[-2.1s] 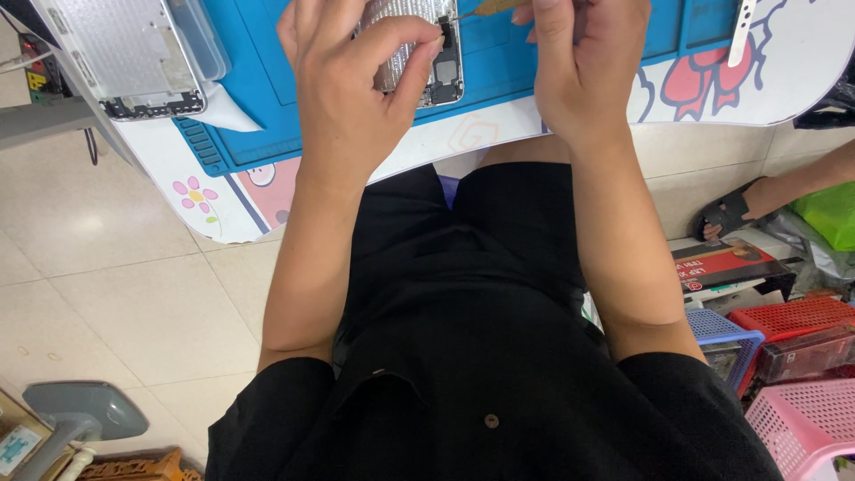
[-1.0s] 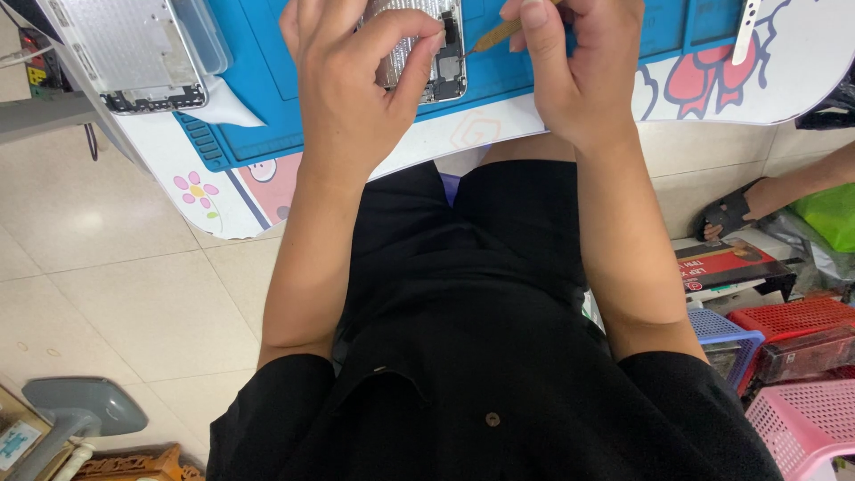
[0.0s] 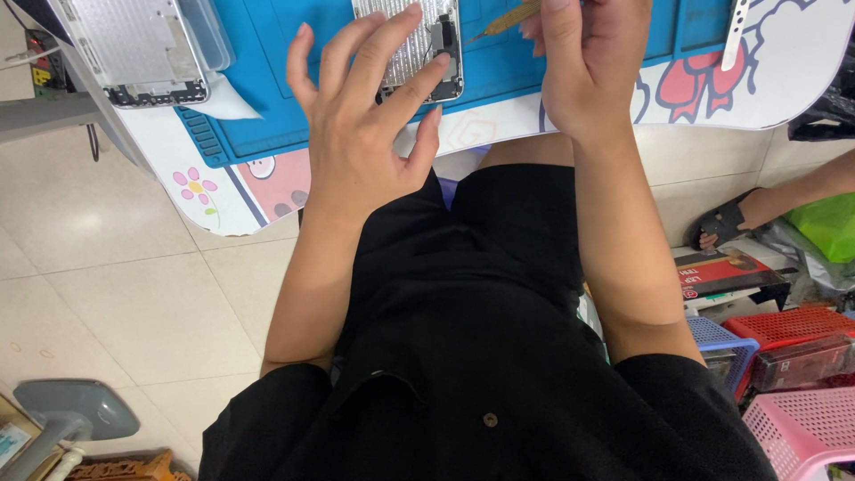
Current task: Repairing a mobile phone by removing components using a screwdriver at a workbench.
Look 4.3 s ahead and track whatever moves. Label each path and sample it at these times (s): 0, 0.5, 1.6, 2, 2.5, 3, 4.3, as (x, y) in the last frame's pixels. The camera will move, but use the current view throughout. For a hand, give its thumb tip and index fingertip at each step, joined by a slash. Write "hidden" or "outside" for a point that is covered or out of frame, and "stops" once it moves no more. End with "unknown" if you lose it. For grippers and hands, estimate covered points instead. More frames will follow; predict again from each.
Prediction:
gold precision screwdriver: (524, 12) (526, 9) (527, 8) (536, 1) (532, 5) (527, 10) (502, 27)
silver phone housing with black speaker: (407, 23) (406, 21) (403, 16) (402, 1) (403, 12) (403, 18) (406, 23)
left hand: (430, 118)/(448, 71) (437, 124)/(454, 73) (439, 129)/(449, 74) (441, 132)/(451, 85) (439, 130)/(443, 77) (434, 132)/(451, 72) (427, 112)/(432, 42)
right hand: outside outside outside outside outside outside (495, 19)/(500, 32)

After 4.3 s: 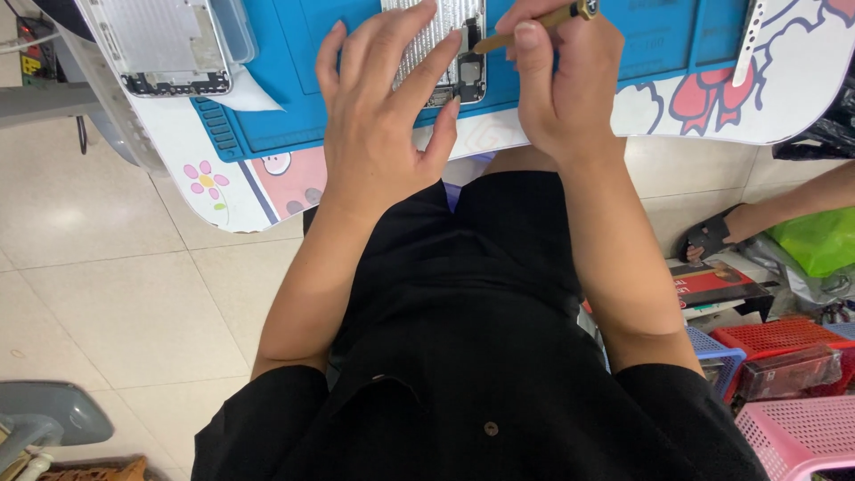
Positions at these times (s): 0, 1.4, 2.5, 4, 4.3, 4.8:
gold precision screwdriver: (529, 29) (531, 28) (524, 33) (472, 49) (472, 52) (471, 57)
silver phone housing with black speaker: (433, 21) outside outside (425, 16) stops
right hand: (525, 21)/(525, 35) (531, 12)/(527, 30) (494, 26)/(504, 29) (480, 49)/(476, 23) (459, 51)/(475, 25) (484, 57)/(471, 29)

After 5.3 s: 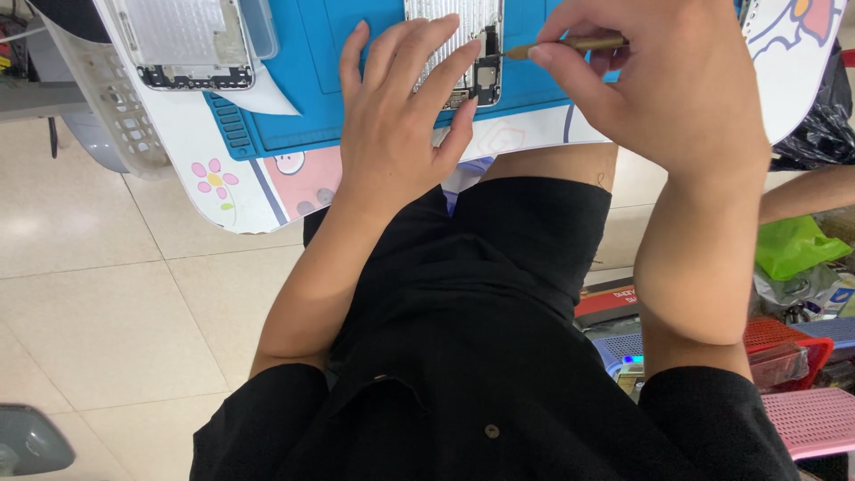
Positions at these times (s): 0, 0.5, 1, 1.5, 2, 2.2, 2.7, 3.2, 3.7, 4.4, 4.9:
gold precision screwdriver: (568, 45) (571, 33) (563, 30) (561, 28) (565, 25) (572, 24) (574, 31) (571, 24) (569, 25) (585, 15) (592, 18)
silver phone housing with black speaker: (453, 20) (455, 20) (459, 17) outside outside outside outside stops
left hand: (469, 105)/(477, 46) (475, 107)/(486, 39) (485, 106)/(479, 41) (488, 103)/(479, 20) (489, 103)/(476, 20) (487, 104)/(475, 22) (489, 101)/(478, 26) (491, 101)/(478, 26) (492, 103)/(481, 27) (463, 60)/(464, 55) (467, 60)/(464, 63)
right hand: (554, 52)/(566, 43) outside/(589, 17) (575, 13)/(559, 23) (568, 8)/(554, 20) (567, 7)/(552, 21) (578, 5)/(557, 18) (585, 9)/(560, 25) (579, 4)/(558, 20) (578, 3)/(558, 18) outside/(586, 8) outside/(590, 11)

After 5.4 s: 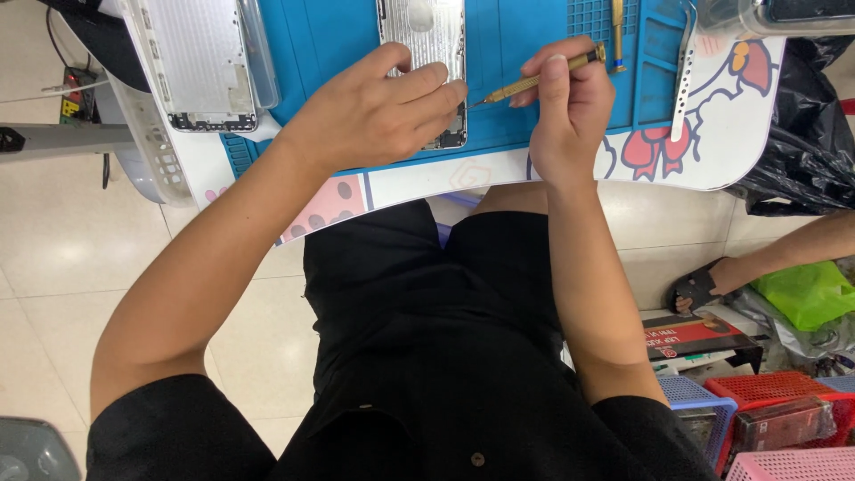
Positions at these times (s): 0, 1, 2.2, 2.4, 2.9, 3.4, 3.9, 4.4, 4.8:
gold precision screwdriver: (540, 79) (537, 77) (497, 93) (498, 90) (517, 87) (517, 87) (528, 78) (535, 82) (540, 78)
left hand: (442, 109)/(437, 100) (412, 84)/(410, 87) (408, 117)/(413, 91) (409, 116)/(415, 90) (409, 114)/(415, 91) (409, 114)/(415, 92) (422, 132)/(427, 109) (432, 154)/(446, 116) (431, 156)/(442, 112)
right hand: (557, 58)/(538, 70) (556, 58)/(540, 68) (497, 82)/(494, 83) (498, 79)/(498, 83) (527, 69)/(514, 78) (526, 67)/(513, 80) (542, 59)/(524, 72) (552, 57)/(529, 70) (558, 57)/(531, 70)

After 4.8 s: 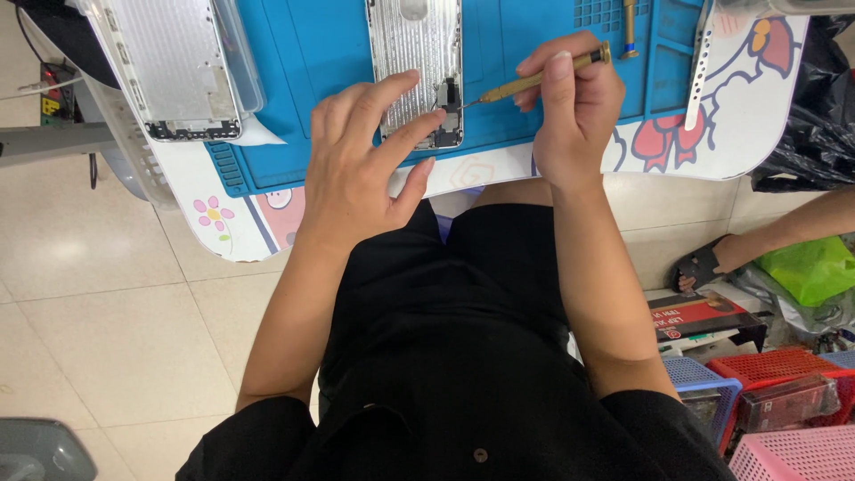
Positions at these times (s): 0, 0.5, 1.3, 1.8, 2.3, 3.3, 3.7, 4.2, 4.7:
gold precision screwdriver: (541, 77) (541, 75) (542, 75) (542, 76) (512, 108) (511, 111) (510, 112) (490, 135) (488, 144)
silver phone housing with black speaker: (415, 55) (414, 54) (412, 56) (413, 55) (414, 57) (413, 62) (413, 63) (415, 67) (413, 76)
left hand: (429, 164)/(439, 118) (440, 183)/(449, 122) (447, 188)/(452, 120) (439, 173)/(435, 105) (441, 161)/(433, 94) (440, 164)/(431, 96) (440, 164)/(431, 97) (438, 165)/(428, 101) (436, 167)/(426, 108)
right hand: (561, 55)/(532, 69) (563, 55)/(534, 68) (564, 58)/(534, 69) (564, 57)/(535, 72) (501, 94)/(497, 112) (503, 97)/(498, 108) (504, 101)/(497, 110) (453, 139)/(475, 137) (463, 156)/(471, 138)

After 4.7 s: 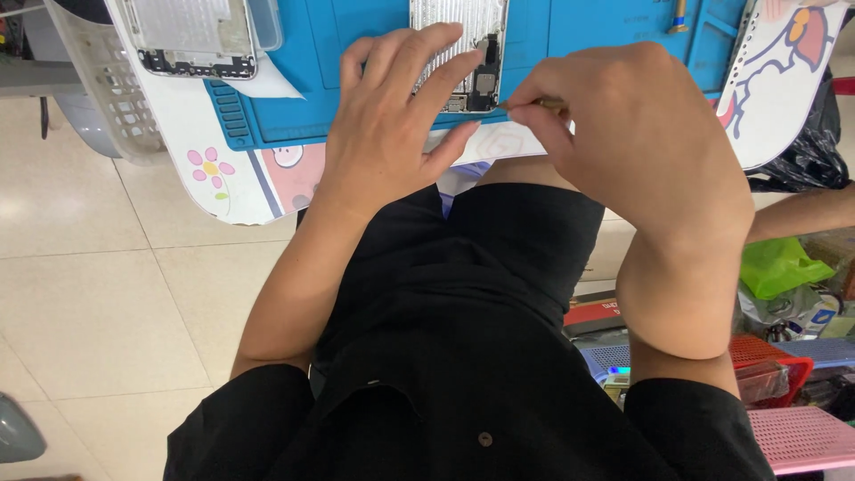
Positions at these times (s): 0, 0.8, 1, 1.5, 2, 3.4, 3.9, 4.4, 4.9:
gold precision screwdriver: (542, 103) hidden hidden hidden hidden (535, 101) (553, 73) (561, 81) (566, 90)
right hand: (513, 115)/(523, 96) (509, 116)/(494, 87) (494, 125)/(490, 91) (494, 128)/(479, 86) (501, 106)/(516, 55) (519, 112)/(513, 74) (512, 90)/(522, 91) (520, 83)/(529, 93) (524, 88)/(532, 87)

